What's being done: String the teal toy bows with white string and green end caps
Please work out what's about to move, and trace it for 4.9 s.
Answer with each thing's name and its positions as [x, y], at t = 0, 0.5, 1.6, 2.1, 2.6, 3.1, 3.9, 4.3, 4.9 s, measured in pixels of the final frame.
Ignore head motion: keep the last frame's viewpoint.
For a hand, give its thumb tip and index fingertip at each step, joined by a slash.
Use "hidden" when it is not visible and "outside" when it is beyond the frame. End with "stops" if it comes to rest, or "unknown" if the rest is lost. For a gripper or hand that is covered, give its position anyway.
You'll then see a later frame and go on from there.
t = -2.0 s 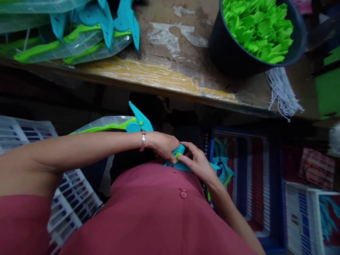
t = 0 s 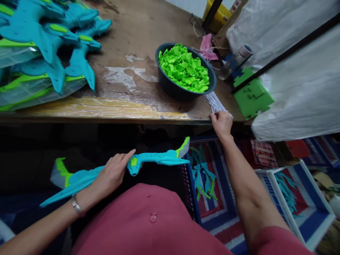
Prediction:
teal and green toy bow: [135, 162] [133, 167] [150, 174] [149, 176] [141, 175] [130, 175] [128, 180] stops
white string: hidden hidden [159, 144] [165, 158] [173, 156] [219, 156] [192, 143] stops
left hand: [122, 167]/[135, 152] [121, 173]/[130, 155] [149, 168]/[148, 181] [149, 180]/[147, 189] [140, 176]/[139, 187] [128, 180]/[134, 165] [122, 184]/[131, 170] stops
right hand: [213, 114]/[213, 115] [213, 118]/[213, 118] [151, 167]/[150, 167] [183, 130]/[185, 130] [214, 123]/[215, 125] [252, 135]/[250, 133] [195, 143]/[192, 145] stops

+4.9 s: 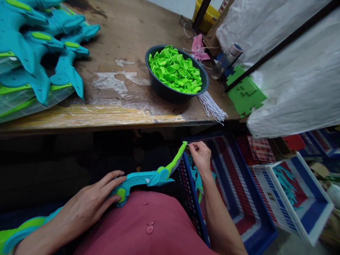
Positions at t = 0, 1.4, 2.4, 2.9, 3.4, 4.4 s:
teal and green toy bow: [123, 189] [141, 181] [132, 174] [132, 176] [135, 186] [111, 224]
white string: [189, 145] [200, 151] hidden hidden hidden [113, 185]
left hand: [118, 195]/[127, 178] [37, 159]/[37, 156] outside/[68, 230] unknown
right hand: [191, 144]/[189, 147] [204, 150]/[202, 152] [122, 165]/[123, 167] [130, 161]/[129, 166] [124, 170]/[125, 173] [116, 172]/[117, 180]

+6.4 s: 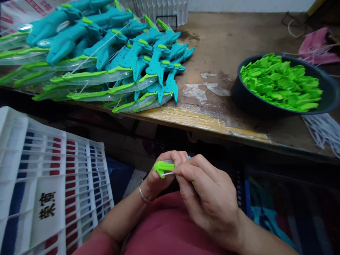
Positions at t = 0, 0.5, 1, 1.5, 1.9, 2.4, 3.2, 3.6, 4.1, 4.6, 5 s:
teal and green toy bow: [167, 168] [166, 167] [165, 166] [165, 165] [181, 167] [197, 199] [216, 198] [205, 198] [211, 200] [217, 200] [212, 201]
white string: [169, 174] [168, 172] [166, 171] [167, 169] [174, 157] [262, 198] [218, 158] [198, 157] [200, 164] [204, 165] [204, 170]
right hand: [180, 177]/[172, 177] [180, 175]/[172, 176] [176, 173]/[168, 173] [176, 169]/[167, 171] [182, 160]/[175, 155] [193, 151]/[189, 151] [265, 159]/[266, 173] [199, 166]/[200, 172] [198, 152]/[202, 161] [227, 155]/[227, 167] [210, 178]/[215, 190]

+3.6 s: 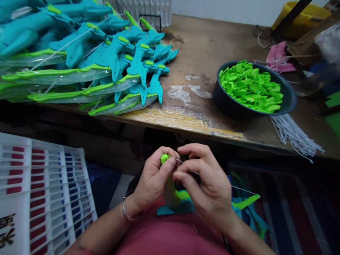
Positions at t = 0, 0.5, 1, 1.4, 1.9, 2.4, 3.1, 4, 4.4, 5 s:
teal and green toy bow: [186, 204] [192, 205] [197, 204] [193, 206] [193, 206] [191, 209] [192, 208] [190, 208] [191, 206] [195, 206]
white string: [180, 161] [181, 168] [184, 170] [184, 175] [240, 189] [238, 188] [199, 178] [185, 173] [198, 177] [186, 172]
left hand: [176, 159]/[177, 163] [177, 162]/[177, 166] [179, 167]/[180, 172] [179, 168]/[180, 178] [181, 171]/[184, 181] [183, 179]/[183, 180] [182, 170]/[181, 179] [183, 171]/[182, 178] [183, 171]/[182, 177] [183, 170]/[182, 175]
right hand: [179, 172]/[180, 177] [179, 156]/[183, 165] [204, 159]/[204, 171] [189, 184]/[193, 196] [183, 168]/[187, 175] [187, 168]/[188, 178] [183, 177]/[185, 172] [191, 175]/[189, 184] [187, 175]/[188, 180] [189, 170]/[188, 183]

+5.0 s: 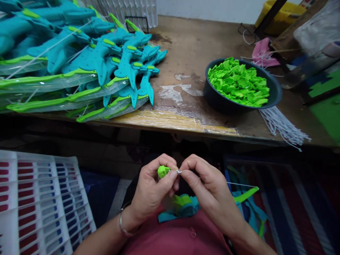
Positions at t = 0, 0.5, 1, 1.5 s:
white string: [180, 171] [179, 171] [178, 166] [187, 173]
right hand: [183, 169]/[182, 182] [183, 167]/[184, 176] [183, 169]/[178, 171] [186, 173]/[182, 174]

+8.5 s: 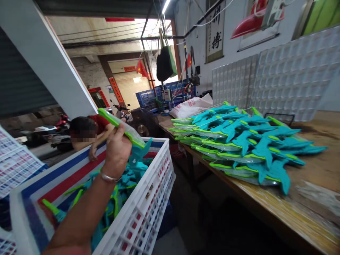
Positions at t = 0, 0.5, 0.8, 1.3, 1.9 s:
teal and green toy bow: [133, 150] [240, 134] [339, 226] hidden hidden
left hand: [124, 122]/[122, 123] [293, 129]/[301, 118] unknown

